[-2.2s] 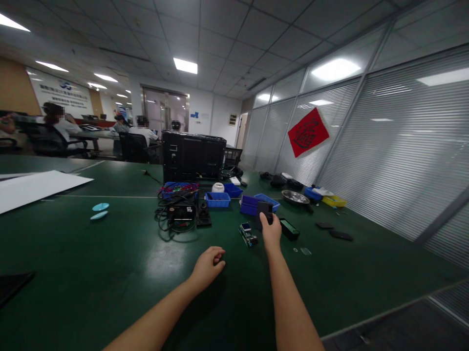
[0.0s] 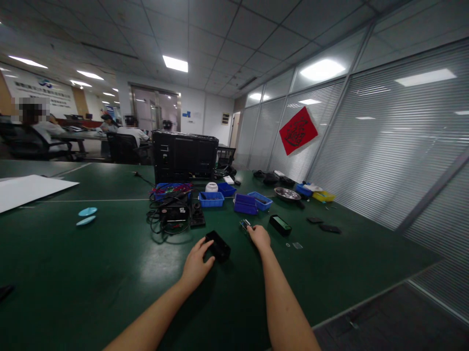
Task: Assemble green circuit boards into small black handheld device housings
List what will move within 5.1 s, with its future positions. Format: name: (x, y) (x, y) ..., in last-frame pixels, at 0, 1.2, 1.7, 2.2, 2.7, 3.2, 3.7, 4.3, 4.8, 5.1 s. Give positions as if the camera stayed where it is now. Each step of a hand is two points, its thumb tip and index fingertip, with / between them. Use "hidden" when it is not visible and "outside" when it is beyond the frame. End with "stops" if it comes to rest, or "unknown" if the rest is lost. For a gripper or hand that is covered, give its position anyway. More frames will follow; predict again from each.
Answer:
green circuit board with display: (246, 227) (245, 226) (238, 229) (238, 229) (238, 229) (227, 225) (219, 236) (218, 243) stops
left hand: (211, 258)/(212, 241) (213, 258)/(213, 244) (209, 256)/(210, 240) (206, 244)/(204, 238) (208, 258)/(206, 240) stops
right hand: (248, 226)/(251, 231) (245, 230)/(250, 225) (241, 234)/(241, 226) (240, 234)/(241, 227) (239, 234)/(242, 228) (233, 229)/(229, 220) (225, 242)/(221, 233) (223, 249)/(218, 238) (221, 253)/(217, 241) (221, 253)/(217, 241)

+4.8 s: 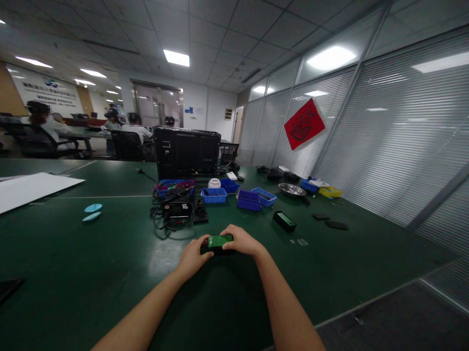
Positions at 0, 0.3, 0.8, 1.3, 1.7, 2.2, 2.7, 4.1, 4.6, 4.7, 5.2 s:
black handheld device housing: (218, 247) (219, 247) (218, 246) (219, 246) (219, 245) (219, 245) (220, 245) (224, 233) (207, 239) (206, 239) (203, 238)
left hand: (210, 254)/(209, 237) (210, 254)/(209, 237) (210, 255)/(209, 237) (210, 254)/(209, 237) (211, 254)/(211, 237) (210, 254)/(210, 240) (210, 254)/(211, 237) (207, 249)/(209, 238) (203, 239)/(204, 231) (204, 239)/(204, 231) (199, 239)/(200, 233)
right hand: (224, 249)/(219, 238) (224, 249)/(220, 237) (224, 250)/(219, 237) (225, 244)/(221, 239) (224, 246)/(219, 237) (226, 251)/(221, 237) (226, 249)/(223, 236) (226, 240)/(227, 233) (207, 255)/(208, 233) (204, 258)/(204, 234) (203, 260)/(201, 238)

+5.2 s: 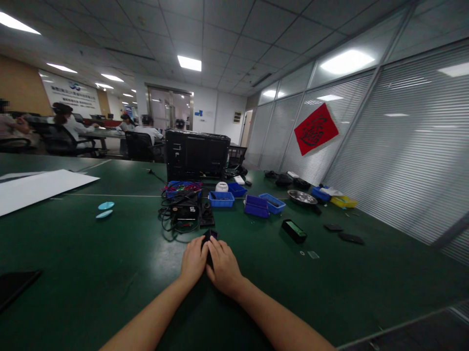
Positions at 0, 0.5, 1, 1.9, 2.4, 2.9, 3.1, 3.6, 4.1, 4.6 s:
black handheld device housing: (210, 244) (210, 247) (207, 244) (192, 247) (159, 247) (130, 244) (126, 243) (123, 242) (122, 242) (128, 241)
left hand: (206, 244)/(206, 238) (208, 244)/(205, 236) (202, 243)/(201, 236) (196, 256)/(187, 236) (163, 254)/(153, 236) (135, 250)/(122, 236) (132, 250)/(119, 235) (126, 248)/(107, 233) (129, 241)/(100, 233) (131, 243)/(120, 240)
right hand: (209, 266)/(207, 243) (207, 270)/(209, 243) (214, 253)/(216, 235) (230, 242)/(226, 239) (236, 241)/(233, 240) (236, 241)/(233, 240) (236, 241)/(233, 241) (244, 241)/(236, 241) (242, 242)/(234, 242) (239, 243)/(233, 244)

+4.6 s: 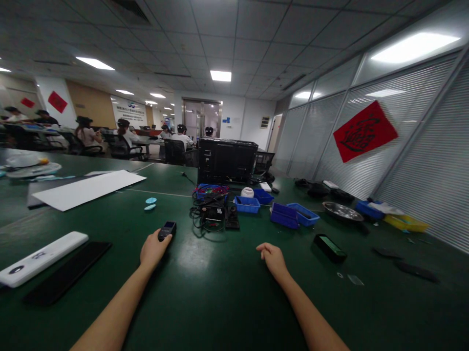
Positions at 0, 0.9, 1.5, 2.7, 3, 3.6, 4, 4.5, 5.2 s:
black handheld device housing: (167, 232) (221, 245) (247, 250) (262, 244) (269, 243) (273, 243) (275, 245) (279, 246) (289, 240)
green circuit board with display: hidden hidden hidden (263, 240) (270, 239) (275, 239) hidden hidden (289, 246)
left hand: (170, 233)/(161, 230) (225, 253)/(216, 237) (236, 255)/(242, 250) stops
right hand: (264, 251)/(258, 250) (254, 254)/(247, 254) (257, 247)/(254, 240) (265, 246)/(268, 238) (273, 241)/(273, 242) (271, 245)/(278, 239) (281, 240)/(281, 248) (281, 241)/(284, 238) (289, 241)/(296, 239)

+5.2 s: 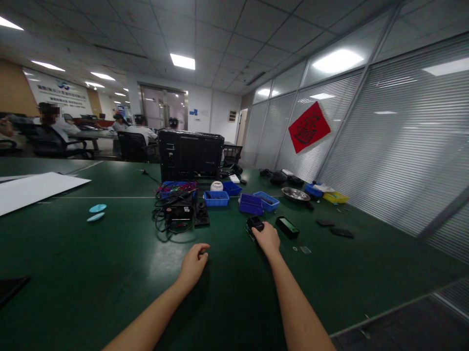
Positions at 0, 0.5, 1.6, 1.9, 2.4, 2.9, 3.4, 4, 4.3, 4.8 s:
black handheld device housing: (255, 226) (228, 246) (223, 256) (224, 254) (224, 256) stops
green circuit board with display: (251, 236) (251, 236) (253, 230) (245, 232) (244, 233) (242, 238) (241, 229) (228, 242) (228, 243) (226, 247)
left hand: (206, 254)/(210, 247) (208, 259)/(208, 238) (214, 267)/(214, 246) stops
right hand: (255, 228)/(261, 225) (231, 236)/(234, 245) (252, 230)/(256, 233) (244, 238)/(247, 232) (245, 236)/(248, 233) (245, 244)/(246, 234) (243, 235)/(244, 227) (238, 249)/(233, 239) (236, 251)/(232, 241) (233, 255)/(229, 244)

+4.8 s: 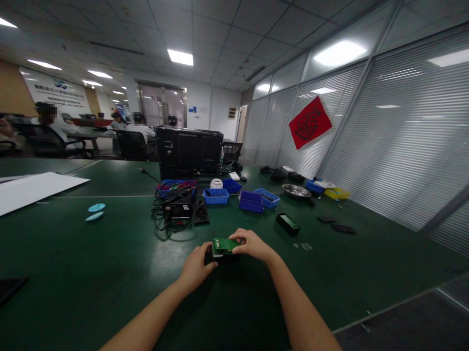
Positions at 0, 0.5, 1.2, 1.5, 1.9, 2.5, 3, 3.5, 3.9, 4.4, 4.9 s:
black handheld device housing: (222, 256) (223, 254) (224, 247) (239, 234) (244, 232) (235, 235) (231, 235) (223, 237) (218, 239) (206, 242) (201, 242)
green circuit board with display: (226, 245) (224, 248) (224, 244) (239, 230) (244, 228) hidden hidden hidden hidden hidden hidden
left hand: (214, 264)/(213, 245) (214, 265)/(214, 245) (207, 255)/(208, 239) (209, 255)/(209, 240) (210, 256)/(210, 242) (210, 256)/(211, 243) (210, 256)/(212, 244) (210, 256)/(212, 244) (209, 256)/(211, 242) (210, 253)/(202, 233) (202, 253)/(195, 234)
right hand: (233, 253)/(229, 241) (231, 257)/(227, 243) (226, 254)/(228, 243) (238, 237)/(245, 234) (246, 229)/(250, 232) (235, 244)/(240, 233) (236, 243)/(236, 233) (224, 247)/(225, 236) (217, 249)/(220, 237) (221, 240)/(214, 235) (230, 232)/(225, 230)

